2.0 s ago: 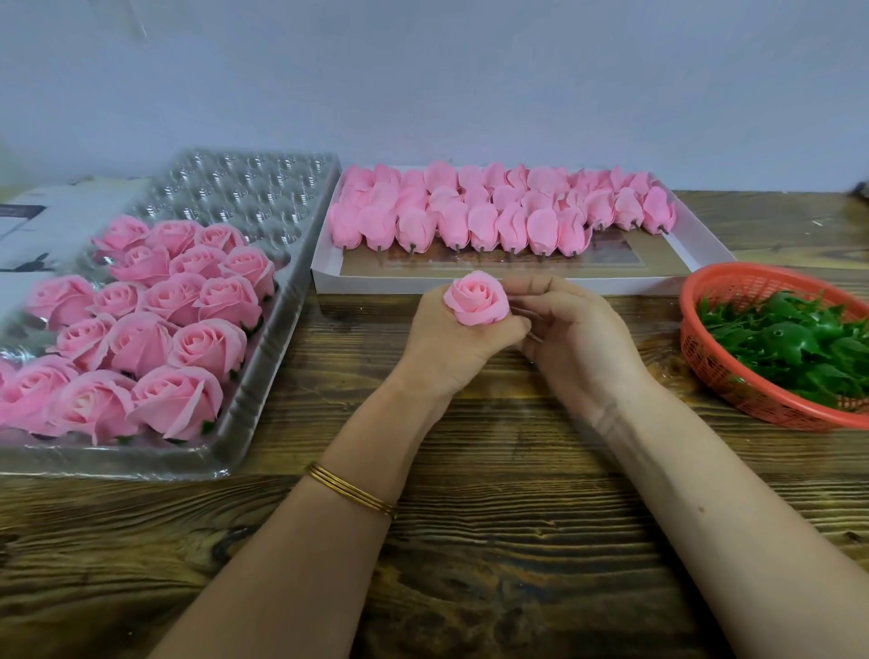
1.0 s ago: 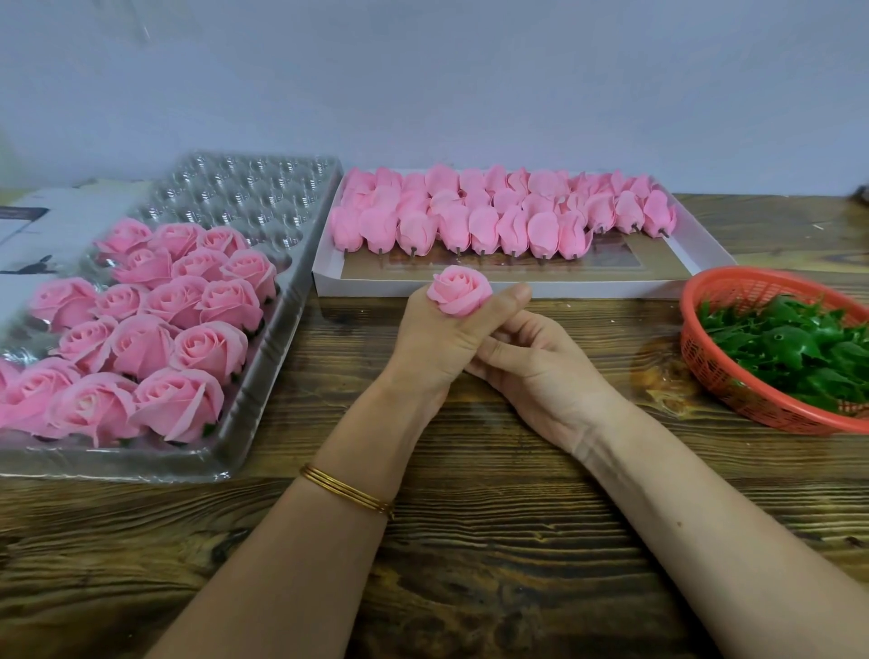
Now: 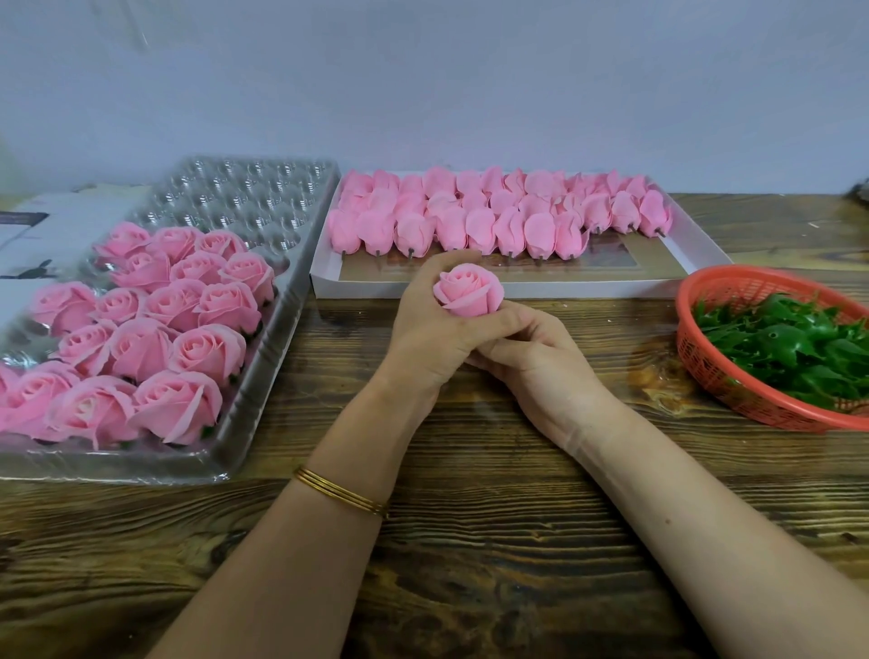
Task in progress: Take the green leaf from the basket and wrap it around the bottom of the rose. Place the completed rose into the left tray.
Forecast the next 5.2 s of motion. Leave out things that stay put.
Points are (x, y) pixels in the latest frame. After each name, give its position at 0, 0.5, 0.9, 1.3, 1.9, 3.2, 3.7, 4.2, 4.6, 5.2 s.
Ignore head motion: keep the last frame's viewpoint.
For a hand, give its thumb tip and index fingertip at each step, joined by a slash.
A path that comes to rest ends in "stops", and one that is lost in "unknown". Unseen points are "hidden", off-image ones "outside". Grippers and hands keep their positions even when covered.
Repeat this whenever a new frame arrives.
open pink rose: (468, 291) (473, 293) (470, 302) (471, 307) (473, 315) (38, 230) hidden hidden hidden hidden
left hand: (525, 321)/(487, 269) (526, 295)/(489, 231) (509, 290)/(488, 282) (495, 304)/(478, 308) (495, 316)/(474, 317) (101, 246)/(75, 239) unknown
right hand: (471, 347)/(451, 316) (471, 344)/(459, 321) (469, 342)/(459, 316) (471, 346)/(460, 325) (471, 354)/(490, 310) (467, 343)/(485, 298) unknown

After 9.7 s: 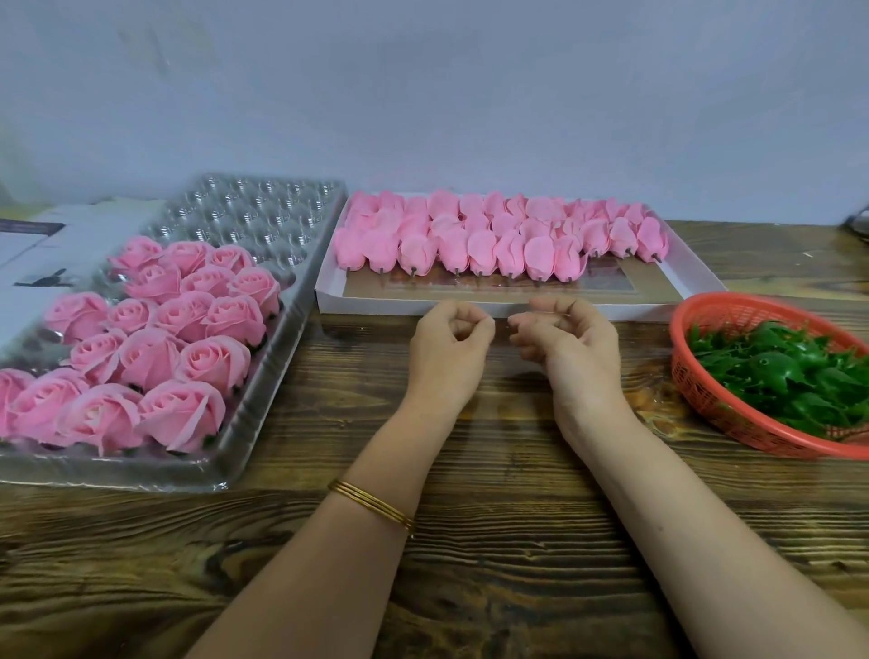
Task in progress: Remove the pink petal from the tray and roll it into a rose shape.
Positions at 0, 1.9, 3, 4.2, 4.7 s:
pink rose bud: (569, 260) (569, 259) (584, 233) (493, 323) (480, 329)
left hand: (485, 323)/(490, 323) (499, 330)/(502, 331) (493, 330)/(498, 331) (534, 352)/(535, 334) (518, 320)/(527, 335)
right hand: (516, 326)/(529, 306) (555, 270)/(569, 258) (590, 227)/(606, 226) (498, 343)/(470, 324) (494, 338)/(469, 329)

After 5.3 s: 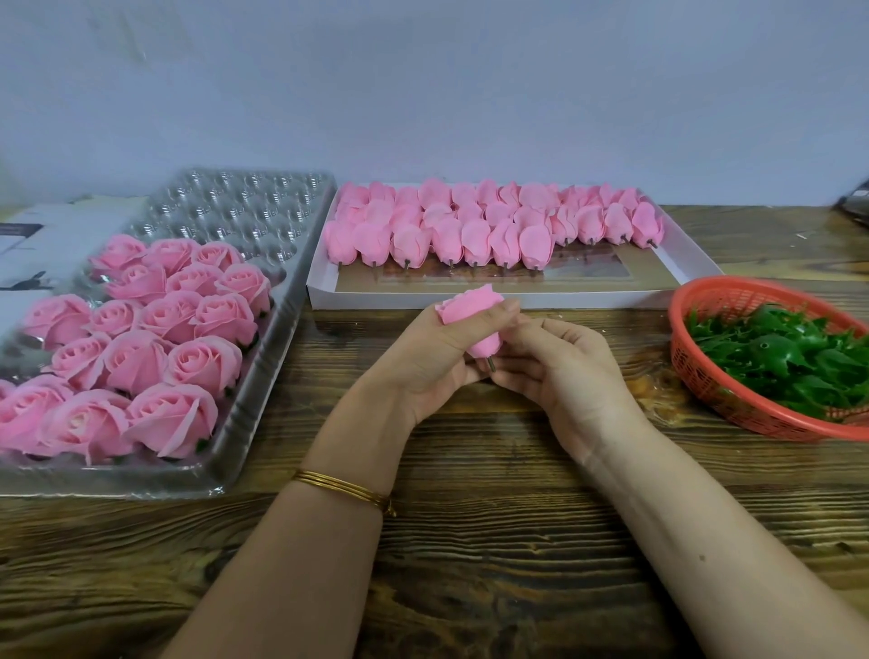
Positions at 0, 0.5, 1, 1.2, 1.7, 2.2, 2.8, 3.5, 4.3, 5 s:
right hand: (495, 322)/(488, 335) (466, 352)/(478, 337) (464, 352)/(463, 347) (461, 354)/(461, 335) (471, 351)/(462, 329) (476, 354)/(466, 347) (464, 365)/(489, 338) (469, 356)/(468, 350) (468, 352)/(465, 349) (472, 354)/(466, 340)

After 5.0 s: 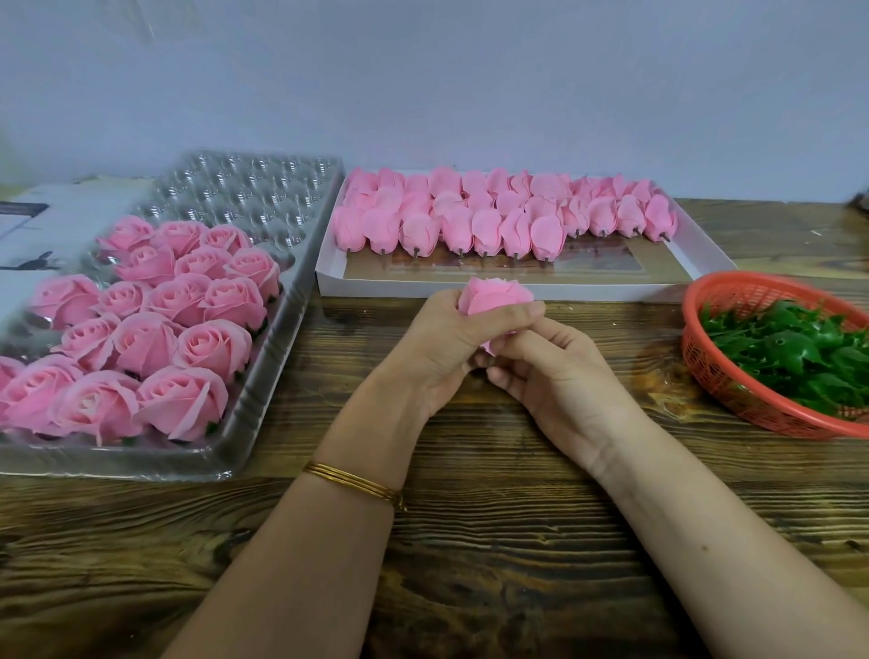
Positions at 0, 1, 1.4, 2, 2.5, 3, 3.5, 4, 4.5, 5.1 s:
left hand: (535, 311)/(525, 312) (550, 312)/(531, 316) (486, 283)/(539, 306) (509, 305)/(536, 314) (502, 316)/(518, 310) (498, 305)/(509, 291) (522, 306)/(528, 296) (535, 287)/(524, 309) (529, 291)/(526, 318) (537, 302)/(536, 303)
right hand: (483, 344)/(478, 330) (492, 334)/(487, 333) (499, 322)/(492, 322) (506, 327)/(494, 321) (504, 328)/(513, 317) (491, 343)/(509, 317) (478, 337)/(497, 329) (480, 339)/(482, 348) (482, 333)/(488, 334) (481, 352)/(482, 343)

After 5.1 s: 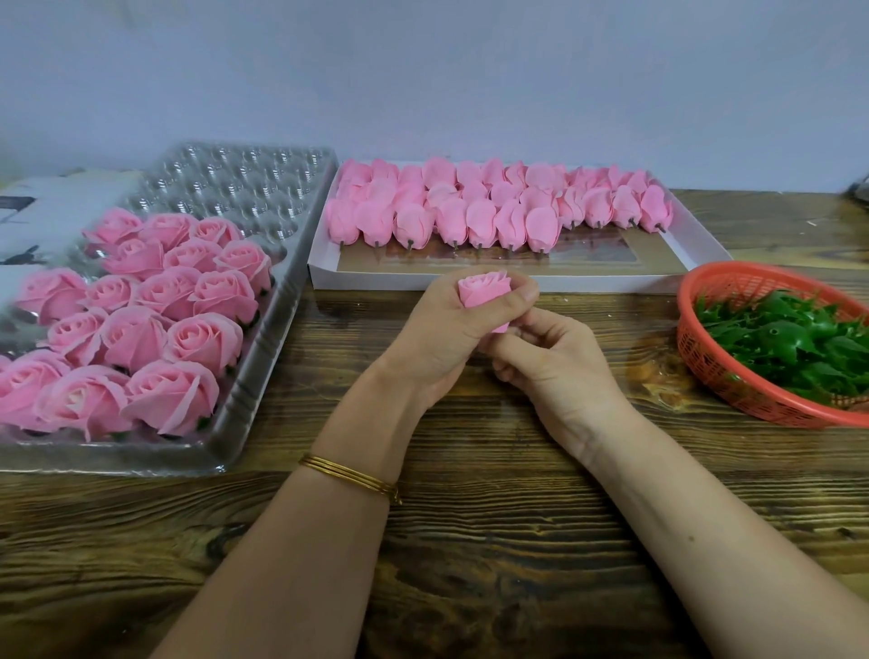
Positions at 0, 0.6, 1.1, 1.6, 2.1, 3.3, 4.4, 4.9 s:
pink rose bud: (486, 298) (496, 305) (499, 313) (473, 290) (483, 292) (474, 287) (481, 288) (483, 286)
left hand: (531, 293)/(530, 294) (533, 319)/(526, 303) (533, 325)/(534, 315) (519, 287)/(509, 277) (533, 290)/(518, 280) (530, 286)/(514, 262) (537, 291)/(515, 262) (550, 313)/(521, 285)
right hand: (475, 344)/(476, 334) (508, 291)/(499, 297) (500, 302)/(494, 308) (505, 338)/(500, 315) (469, 344)/(480, 319) (468, 343)/(479, 329) (466, 348)/(479, 323) (466, 348)/(478, 311)

